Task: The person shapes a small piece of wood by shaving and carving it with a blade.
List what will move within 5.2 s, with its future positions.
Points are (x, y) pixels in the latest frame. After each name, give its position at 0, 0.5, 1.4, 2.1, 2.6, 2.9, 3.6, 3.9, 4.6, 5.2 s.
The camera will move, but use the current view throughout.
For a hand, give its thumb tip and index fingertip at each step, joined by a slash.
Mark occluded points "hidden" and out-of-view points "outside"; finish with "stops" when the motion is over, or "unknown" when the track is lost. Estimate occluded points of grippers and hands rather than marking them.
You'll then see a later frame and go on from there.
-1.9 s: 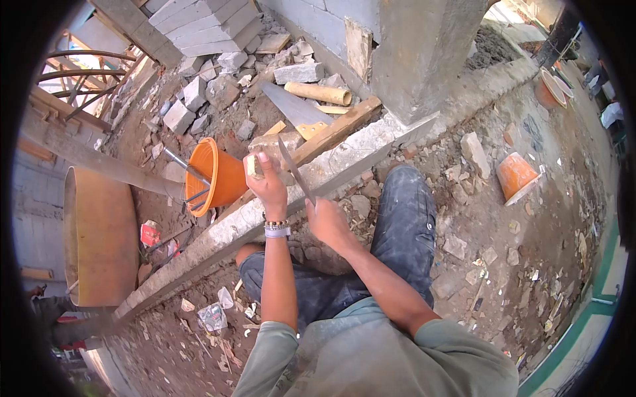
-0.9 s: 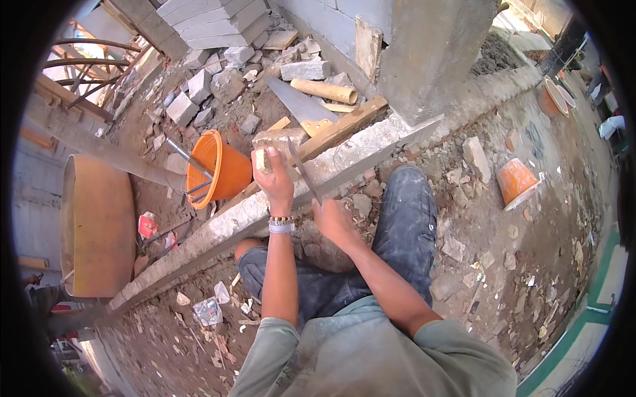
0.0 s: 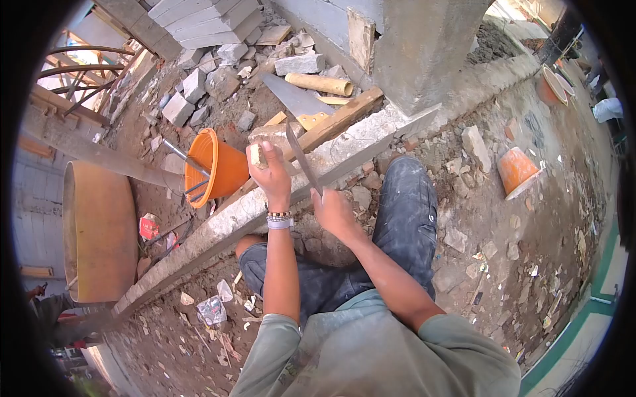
small pale wooden stake: (263, 158) (260, 160) (264, 161) (264, 164) (265, 157) (262, 161) (259, 168) stops
left hand: (265, 143)/(268, 146) (261, 145)/(265, 147) (262, 146)/(266, 148) (257, 145)/(261, 148) (250, 146)/(254, 142) (242, 149)/(247, 148) (235, 160)/(242, 160) stops

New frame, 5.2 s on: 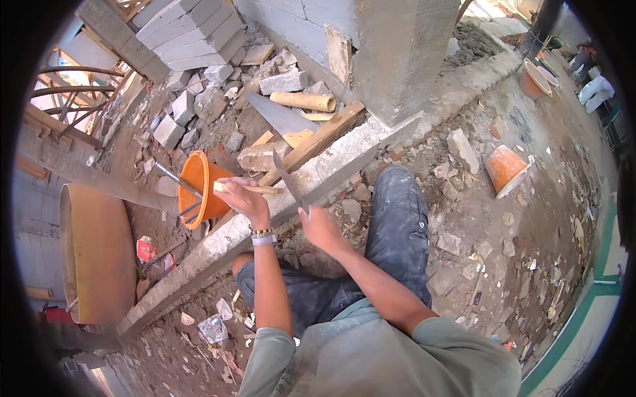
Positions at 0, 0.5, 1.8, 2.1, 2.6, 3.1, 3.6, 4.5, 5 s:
long steel machete: (289, 183) (291, 175) (283, 189) (291, 176) (286, 186) (282, 181) (282, 171) (305, 183) (315, 194)
left hand: (227, 182)/(230, 177) (223, 188)/(233, 183) (224, 184)/(231, 180) (221, 186)/(229, 182) (221, 188)/(228, 183) (224, 190)/(230, 185) (223, 190)/(229, 184) (223, 195)/(228, 189) (232, 187)/(239, 186)
right hand: (299, 210)/(306, 217) (300, 205)/(303, 212) (296, 213)/(304, 221) (298, 208)/(302, 215) (298, 211)/(305, 218) (298, 209)/(305, 217) (293, 207)/(299, 215) (305, 207)/(301, 223) (317, 214)/(312, 230)

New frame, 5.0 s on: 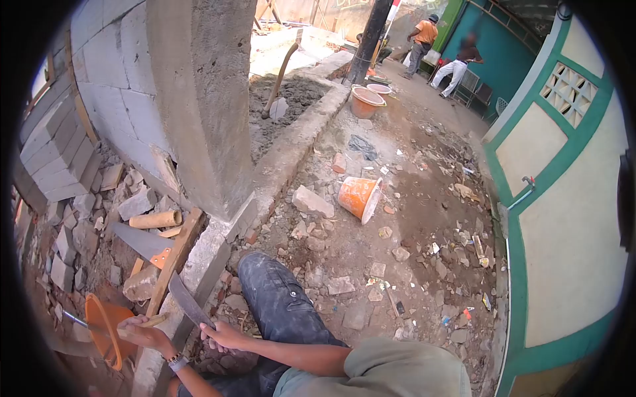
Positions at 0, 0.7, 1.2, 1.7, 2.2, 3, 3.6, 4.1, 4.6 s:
left hand: (125, 325)/(131, 322) (129, 329)/(129, 322) (130, 326)/(130, 321) (130, 330)/(131, 324) (129, 330)/(130, 324) (141, 325)/(137, 318) (140, 327)/(137, 319) (138, 330)/(137, 322) (127, 323)/(127, 321)

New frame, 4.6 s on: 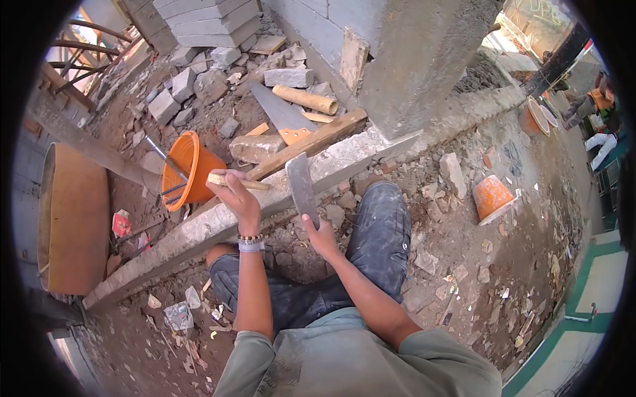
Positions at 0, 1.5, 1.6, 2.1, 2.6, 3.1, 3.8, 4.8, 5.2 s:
long steel machete: (303, 194) (279, 176) (280, 169) (274, 176) stops
left hand: (228, 174)/(227, 172) (243, 172)/(245, 176) (243, 172)/(245, 175) (229, 171)/(232, 176) stops
right hand: (304, 217)/(306, 228) (291, 210)/(297, 206) (289, 209)/(296, 205) (286, 204)/(292, 202) (287, 207)/(292, 203) (289, 213)/(294, 211) (288, 207)/(293, 204) stops

